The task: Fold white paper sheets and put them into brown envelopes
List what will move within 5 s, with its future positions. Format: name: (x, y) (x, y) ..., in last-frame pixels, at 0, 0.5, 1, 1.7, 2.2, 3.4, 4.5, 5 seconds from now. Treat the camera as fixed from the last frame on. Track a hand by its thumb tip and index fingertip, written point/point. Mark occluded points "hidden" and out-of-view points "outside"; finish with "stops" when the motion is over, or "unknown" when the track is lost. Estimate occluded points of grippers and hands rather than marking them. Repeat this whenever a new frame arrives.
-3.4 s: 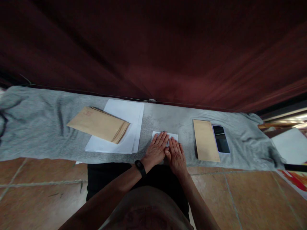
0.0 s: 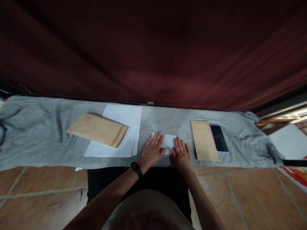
right hand: (173, 150)/(175, 140) (167, 152)/(169, 141) (171, 152)/(174, 141) (173, 151)/(175, 140) (164, 161)/(165, 148) (168, 147)/(170, 137) (168, 155)/(171, 143) (170, 155)/(171, 143)

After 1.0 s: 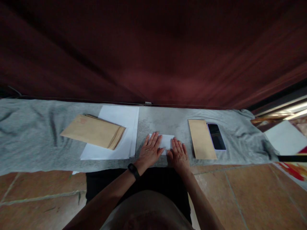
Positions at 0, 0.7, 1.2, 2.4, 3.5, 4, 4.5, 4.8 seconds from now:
left hand: (163, 149)/(162, 137) (158, 150)/(158, 138) (161, 161)/(166, 149) (163, 167)/(165, 154) (163, 155)/(162, 142) (155, 149)/(154, 137) (161, 153)/(160, 140) (157, 152)/(154, 139)
right hand: (169, 152)/(172, 140) (171, 151)/(173, 140) (162, 161)/(163, 148) (166, 147)/(168, 137) (166, 155)/(169, 143) (168, 155)/(169, 143) (167, 152)/(169, 140) (172, 149)/(174, 139)

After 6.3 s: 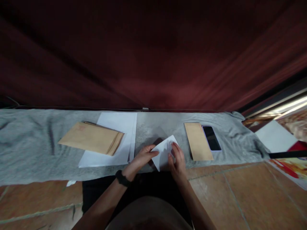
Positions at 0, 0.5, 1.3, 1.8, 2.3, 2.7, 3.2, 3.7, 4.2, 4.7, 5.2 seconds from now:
folded white paper sheet: (165, 153) (161, 148) stops
left hand: (160, 153)/(160, 153) (154, 143)/(157, 136) (163, 160)/(161, 147) (164, 164)/(160, 147) (159, 162)/(155, 146) (156, 161)/(154, 147) (162, 155)/(161, 143) (163, 156)/(157, 142) (159, 155)/(155, 143) (158, 155)/(154, 142) (156, 155)/(154, 143)
right hand: (170, 156)/(172, 145) (174, 149)/(175, 140) (161, 159)/(159, 147) (163, 157)/(164, 146) (169, 156)/(172, 146) (162, 154)/(163, 143) (162, 155)/(159, 144) (162, 152)/(164, 142) (170, 152)/(172, 142) (166, 155)/(167, 143) (166, 156)/(166, 146)

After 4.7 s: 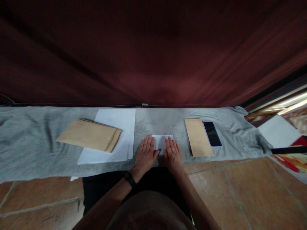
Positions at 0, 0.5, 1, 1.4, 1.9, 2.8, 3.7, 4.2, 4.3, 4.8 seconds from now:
left hand: (158, 151)/(154, 139) (155, 151)/(153, 139) (153, 155)/(153, 142) (161, 167)/(163, 153) (159, 168)/(159, 154) (159, 156)/(160, 144) (154, 150)/(152, 138) stops
right hand: (166, 151)/(166, 140) (165, 153)/(165, 143) (171, 152)/(171, 142) (171, 152)/(171, 142) (161, 160)/(163, 148) (163, 152)/(162, 141) (168, 146)/(171, 136) (176, 145)/(181, 135) (178, 144)/(183, 134) (179, 143)/(184, 134)

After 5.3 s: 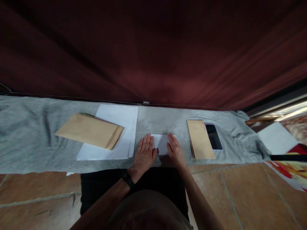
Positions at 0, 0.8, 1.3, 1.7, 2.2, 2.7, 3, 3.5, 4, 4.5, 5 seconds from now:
left hand: (155, 150)/(153, 138) (157, 152)/(160, 141) (157, 152)/(158, 141) (154, 153)/(154, 141) (156, 164)/(160, 151) (159, 152)/(161, 140) (160, 149)/(160, 138) (158, 151)/(155, 138) (157, 151)/(155, 139) (156, 151)/(155, 138) (152, 151)/(153, 138)
right hand: (169, 145)/(168, 135) (162, 149)/(165, 138) (170, 149)/(174, 139) (173, 150)/(176, 140) (161, 161)/(163, 149) (165, 152)/(166, 142) (163, 147)/(165, 137) (168, 148)/(173, 137) (163, 150)/(164, 139) (167, 151)/(171, 140) (172, 151)/(176, 140)

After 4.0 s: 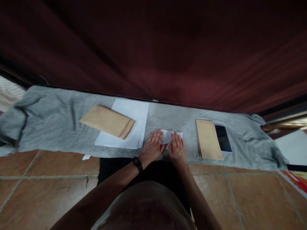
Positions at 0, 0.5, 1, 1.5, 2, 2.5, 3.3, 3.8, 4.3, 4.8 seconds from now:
brown envelope with red print: (105, 121) (105, 121) (105, 121) (105, 121) (105, 121) (105, 121) (108, 120) (131, 124) (124, 127) (126, 132)
left hand: (164, 145)/(163, 133) (164, 145)/(163, 133) (160, 145)/(161, 132) (166, 153)/(167, 140) (167, 145)/(165, 133) (152, 141)/(153, 131) (124, 130)/(124, 130) (146, 141)/(149, 140) (143, 144)/(148, 141) (137, 147)/(138, 126)
right hand: (170, 145)/(172, 135) (174, 146)/(178, 136) (179, 147)/(183, 137) (171, 147)/(173, 137) (172, 147)/(177, 136) (174, 148)/(180, 137) (174, 148)/(180, 137) (158, 140)/(157, 135) (144, 135)/(142, 133) (146, 137)/(144, 138)

